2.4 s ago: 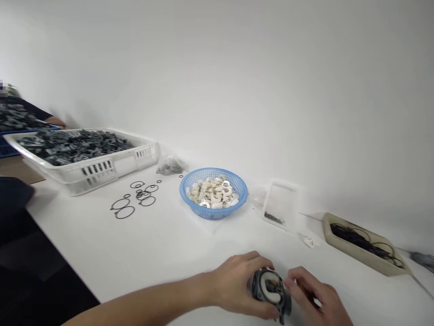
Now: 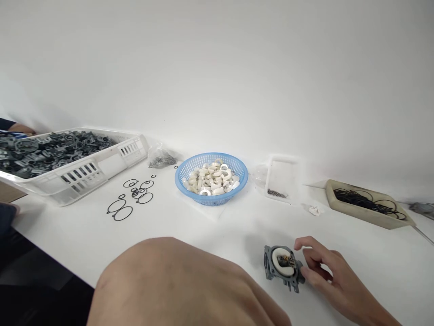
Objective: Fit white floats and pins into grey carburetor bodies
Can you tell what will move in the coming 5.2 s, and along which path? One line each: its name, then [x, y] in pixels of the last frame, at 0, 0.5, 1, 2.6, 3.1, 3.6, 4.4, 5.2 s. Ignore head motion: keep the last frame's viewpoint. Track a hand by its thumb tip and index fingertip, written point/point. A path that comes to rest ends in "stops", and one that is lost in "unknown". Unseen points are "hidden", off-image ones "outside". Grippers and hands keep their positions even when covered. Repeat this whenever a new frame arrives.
right hand: [302, 263]/[296, 254] [301, 262]/[294, 255] [311, 246]/[310, 263] unknown

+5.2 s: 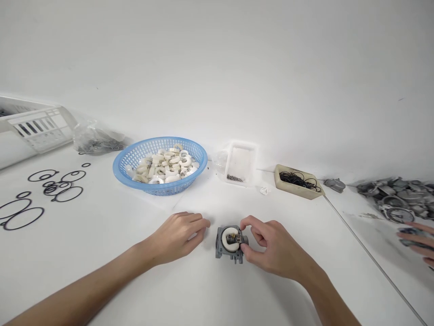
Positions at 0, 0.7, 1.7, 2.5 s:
thin metal pin: hidden hidden [238, 229] [248, 204]
left hand: [203, 227]/[206, 233] [219, 235]/[220, 223] [231, 248]/[236, 233] [232, 250]/[237, 233]
right hand: [248, 249]/[242, 239] [245, 243]/[242, 237] [239, 227]/[241, 234] [249, 196]/[250, 204]

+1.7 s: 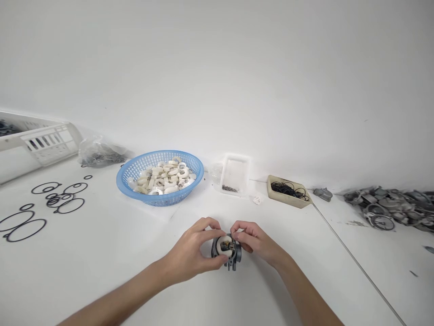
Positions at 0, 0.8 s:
thin metal pin: [231, 236] [241, 213]
right hand: [232, 235]/[235, 241] [242, 205]/[243, 213]

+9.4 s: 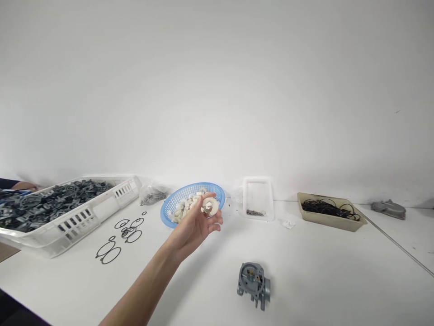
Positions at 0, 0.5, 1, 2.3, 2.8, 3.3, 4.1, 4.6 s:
grey carburetor body: [254, 283] [254, 283] [254, 283] [250, 278] [247, 278] [246, 281] [248, 277] [251, 278]
white horseshoe float: [210, 206] [230, 229] [244, 271] [250, 271] [252, 275] [255, 280] [251, 275] [252, 275]
left hand: [206, 194]/[215, 196] [235, 233]/[224, 231] [257, 285]/[247, 267] [258, 286]/[256, 269] [258, 293]/[255, 269] [261, 300]/[255, 271] [255, 285]/[253, 271] [256, 289]/[252, 272]

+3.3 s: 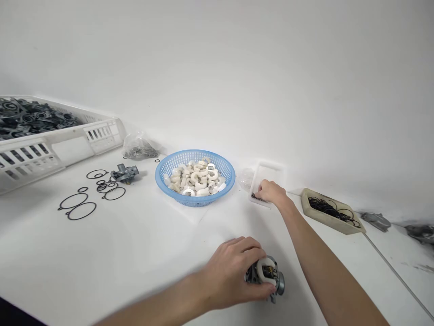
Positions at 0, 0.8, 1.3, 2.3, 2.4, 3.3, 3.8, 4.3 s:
grey carburetor body: [267, 278] [273, 276] [274, 277] [274, 277] [274, 278] stops
left hand: [272, 294]/[268, 264] [268, 279]/[267, 264] [267, 282]/[265, 264] [269, 281]/[264, 262] [267, 280]/[264, 262] [269, 280]/[268, 262] [272, 283]/[269, 264] [271, 283]/[267, 264]
right hand: [255, 193]/[260, 193] [281, 259]/[279, 257] [278, 259]/[277, 260] [279, 254]/[275, 257] [280, 251]/[274, 257] [283, 248]/[275, 254] [289, 248]/[277, 239] [294, 247]/[275, 241]

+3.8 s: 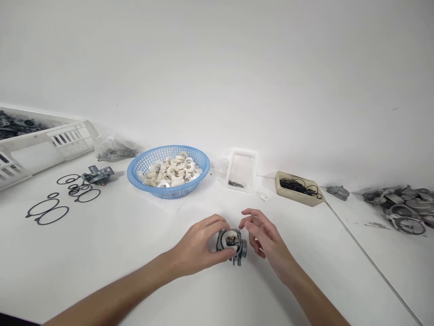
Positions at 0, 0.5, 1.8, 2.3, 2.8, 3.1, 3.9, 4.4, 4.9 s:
thin metal pin: hidden hidden outside outside [258, 235] [243, 230] [241, 231] [239, 230] hidden
right hand: [245, 219]/[241, 216] [249, 218]/[240, 217] [348, 324]/[332, 317] outside [261, 236]/[257, 239] [243, 230]/[246, 228] [242, 230]/[245, 229] [239, 230]/[241, 230] [242, 212]/[239, 232]

